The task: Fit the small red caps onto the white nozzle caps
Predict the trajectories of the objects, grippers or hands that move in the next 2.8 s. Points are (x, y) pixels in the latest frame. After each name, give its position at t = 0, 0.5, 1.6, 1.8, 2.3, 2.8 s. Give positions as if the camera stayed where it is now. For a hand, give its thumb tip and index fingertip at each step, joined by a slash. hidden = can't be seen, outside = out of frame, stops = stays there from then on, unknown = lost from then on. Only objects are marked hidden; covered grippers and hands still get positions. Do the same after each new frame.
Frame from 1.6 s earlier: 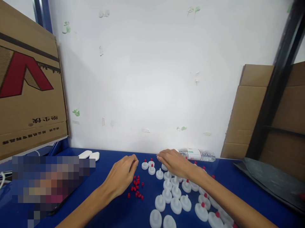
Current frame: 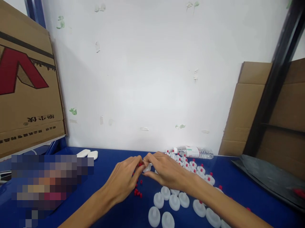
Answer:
white nozzle cap with red tip: (147, 167) (146, 166) (151, 158) (151, 157) hidden hidden
small red cap: hidden hidden hidden hidden (140, 160) (129, 174)
left hand: (144, 164)/(142, 172) (135, 153)/(132, 169) (134, 171)/(133, 175) (136, 163)/(134, 171) (143, 159)/(138, 171) (132, 152)/(125, 164)
right hand: (145, 174)/(145, 168) (150, 163)/(145, 171) (149, 167)/(146, 163) (149, 164)/(147, 160) (144, 173)/(142, 170) (150, 163)/(145, 163)

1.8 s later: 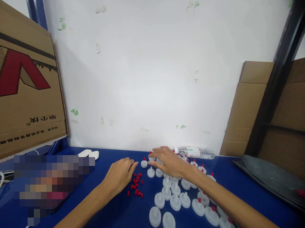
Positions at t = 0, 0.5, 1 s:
small red cap: hidden (141, 160) (130, 174)
left hand: (136, 163)/(135, 171) (144, 159)/(139, 171) (133, 152)/(126, 164)
right hand: (150, 164)/(148, 160) (145, 173)/(143, 170) (151, 164)/(146, 163)

